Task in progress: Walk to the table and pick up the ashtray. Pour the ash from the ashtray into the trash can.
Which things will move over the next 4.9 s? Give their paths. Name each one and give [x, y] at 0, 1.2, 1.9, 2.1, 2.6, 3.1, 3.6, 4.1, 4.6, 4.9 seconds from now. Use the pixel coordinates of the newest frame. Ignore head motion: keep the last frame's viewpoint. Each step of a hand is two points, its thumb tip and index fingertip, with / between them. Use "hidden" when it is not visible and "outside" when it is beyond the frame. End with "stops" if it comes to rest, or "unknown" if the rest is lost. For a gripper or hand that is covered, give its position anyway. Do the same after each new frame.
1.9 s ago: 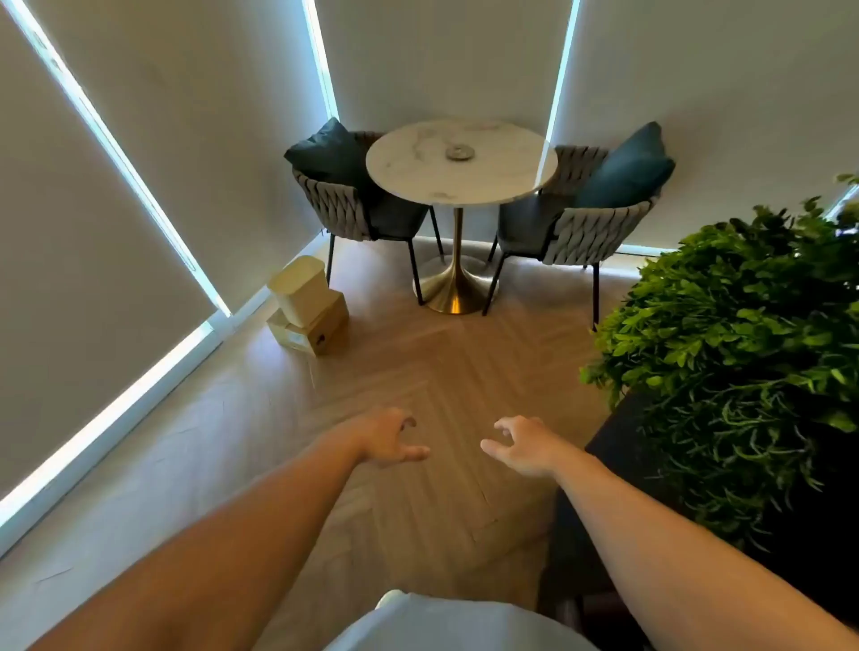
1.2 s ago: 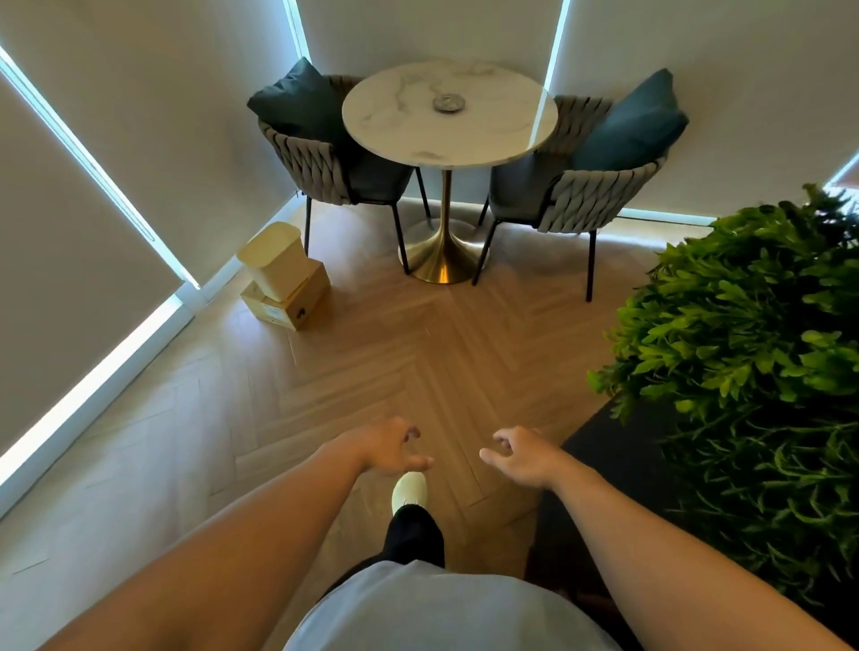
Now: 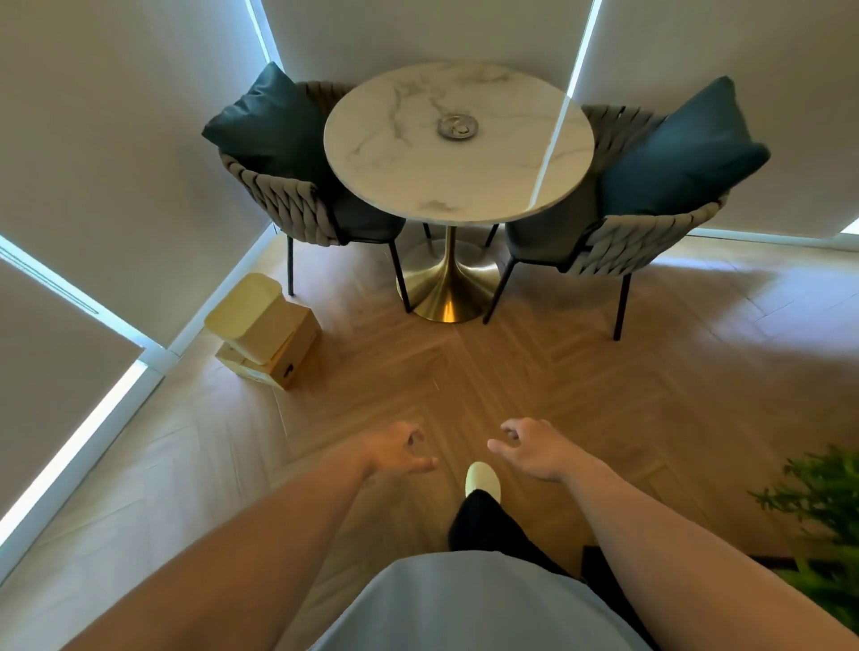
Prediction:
left hand: [440, 459]/[424, 433] [459, 266]/[446, 267] [447, 190]/[438, 197] [453, 175]/[442, 183] [456, 135]/[444, 141] [447, 128]/[433, 120] [451, 136]/[440, 118] [451, 138]/[442, 123] [450, 137]/[445, 123] [447, 145]/[443, 129]
right hand: [487, 439]/[503, 424] [500, 267]/[509, 267] [475, 187]/[487, 194] [478, 171]/[488, 180] [485, 133]/[491, 143] [477, 127]/[483, 123] [471, 130]/[471, 113] [466, 136]/[468, 120] [466, 142]/[468, 126] [463, 148]/[466, 131]

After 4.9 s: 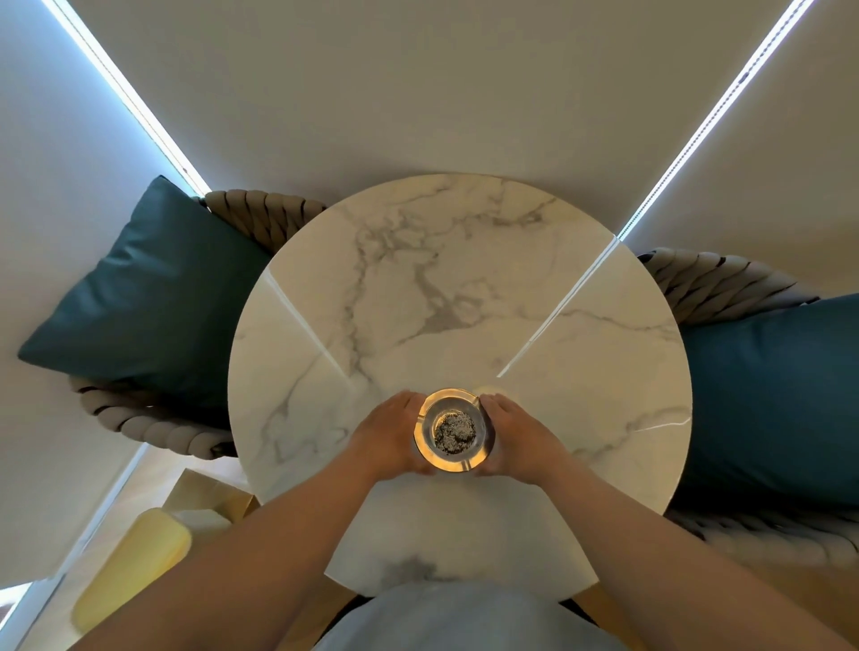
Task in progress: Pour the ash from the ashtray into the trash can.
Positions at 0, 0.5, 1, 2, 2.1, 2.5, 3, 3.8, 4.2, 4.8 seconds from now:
round metal ashtray: [452, 431] [439, 470] [423, 491] [394, 631] [392, 634] outside outside outside [95, 597] [120, 586]
left hand: [437, 471]/[432, 407] [417, 518]/[419, 442] [399, 545]/[407, 461] outside/[362, 617] outside/[362, 625] outside outside outside [100, 631]/[65, 601] [110, 625]/[88, 585]
right hand: [467, 476]/[473, 407] [449, 522]/[462, 450] [431, 550]/[453, 470] outside/[406, 596] outside/[405, 598] outside/[314, 636] outside outside/[11, 630] [86, 603]/[92, 575] [121, 557]/[126, 553]

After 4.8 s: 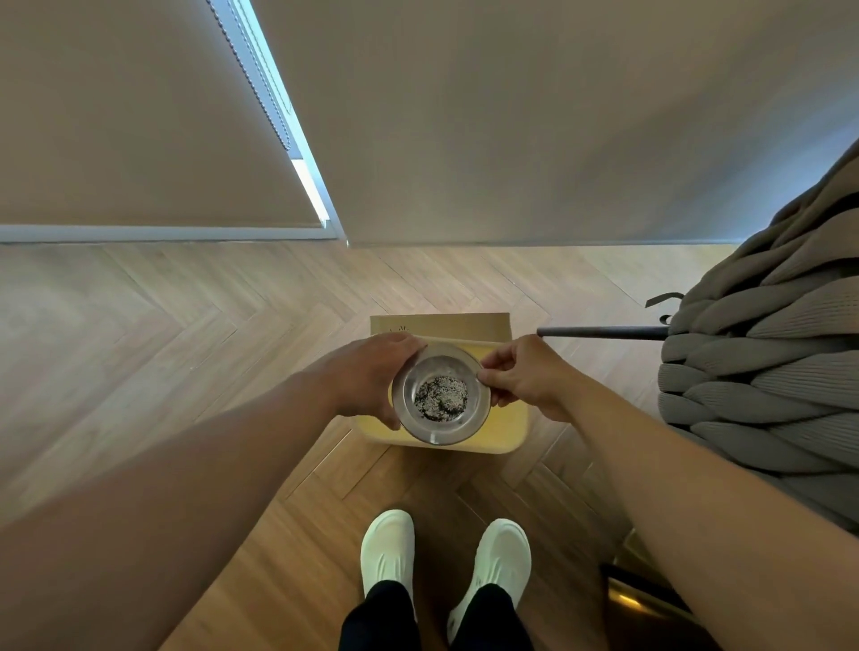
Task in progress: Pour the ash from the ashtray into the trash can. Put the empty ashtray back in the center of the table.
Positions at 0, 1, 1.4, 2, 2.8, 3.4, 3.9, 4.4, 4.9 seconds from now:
round metal ashtray: [440, 396] [467, 389] [472, 374] [454, 372] [458, 378] [462, 377] [461, 367] [468, 370] [458, 380]
left hand: [405, 433]/[428, 353] [397, 450]/[381, 331] [410, 446]/[384, 332] [410, 443]/[386, 325] [412, 441]/[392, 322] [412, 441]/[392, 322] [420, 429]/[396, 323] [428, 424]/[416, 335] [442, 426]/[427, 342]
right hand: [480, 378]/[481, 376] [508, 386]/[510, 380] [510, 384]/[511, 380] [492, 392]/[488, 383] [500, 400]/[496, 382] [502, 402]/[497, 382] [500, 387]/[495, 374] [501, 383]/[500, 377] [495, 394]/[497, 387]

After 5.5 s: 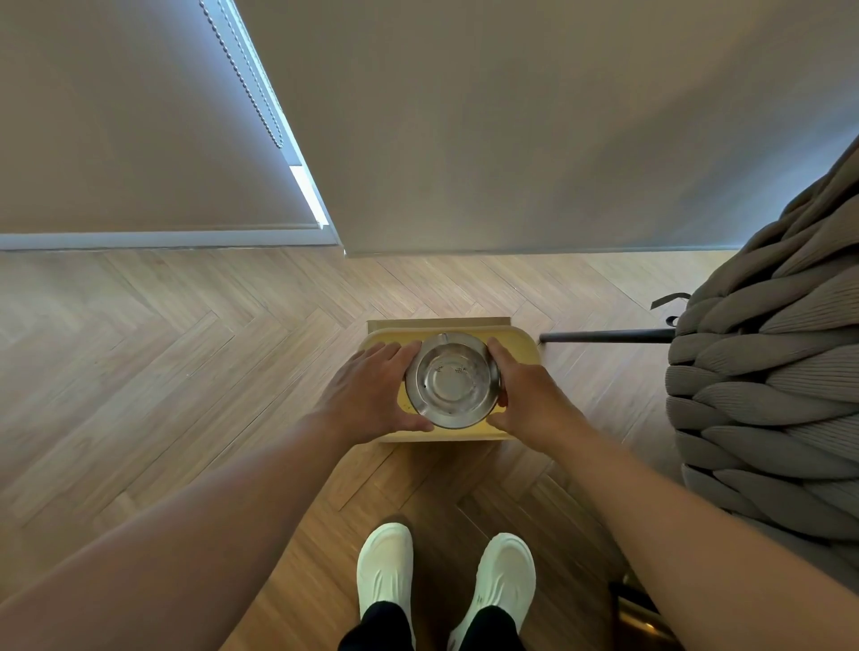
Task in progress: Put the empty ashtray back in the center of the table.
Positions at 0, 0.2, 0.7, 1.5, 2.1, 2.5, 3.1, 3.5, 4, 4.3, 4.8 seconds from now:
round metal ashtray: [452, 380] [451, 382] [446, 391] [451, 390] [459, 430] [503, 622] hidden hidden hidden hidden hidden
left hand: [438, 429]/[425, 343] [434, 431]/[422, 345] [434, 439]/[418, 355] [437, 448]/[419, 350] [438, 515]/[416, 376] outside/[415, 496] unknown
right hand: [483, 418]/[485, 334] [475, 417]/[477, 344] [472, 424]/[478, 347] [479, 427]/[485, 344] [497, 484]/[510, 360] outside/[605, 495] unknown

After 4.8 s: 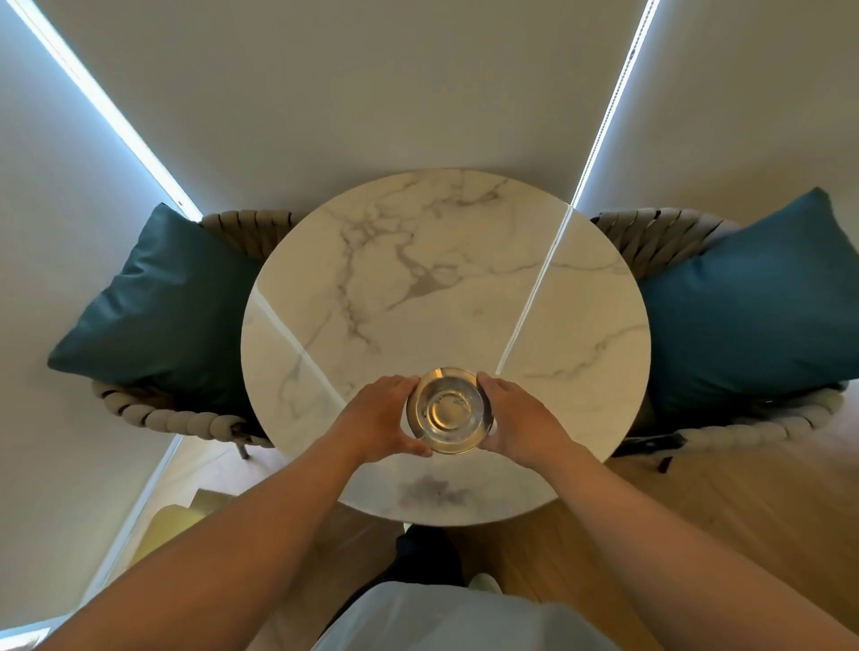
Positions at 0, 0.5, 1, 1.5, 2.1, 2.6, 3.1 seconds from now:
round metal ashtray: [450, 409] [429, 337] [434, 316] stops
left hand: [436, 453]/[425, 384] [413, 364]/[410, 316] [420, 338]/[414, 299] [421, 342]/[415, 296] [423, 344]/[416, 299] [421, 347]/[415, 303] [416, 350]/[411, 298]
right hand: [471, 439]/[476, 374] [440, 369]/[456, 309] [445, 342]/[458, 292] [446, 343]/[460, 298] [450, 351]/[461, 304] [448, 351]/[460, 310] [453, 349]/[464, 301]

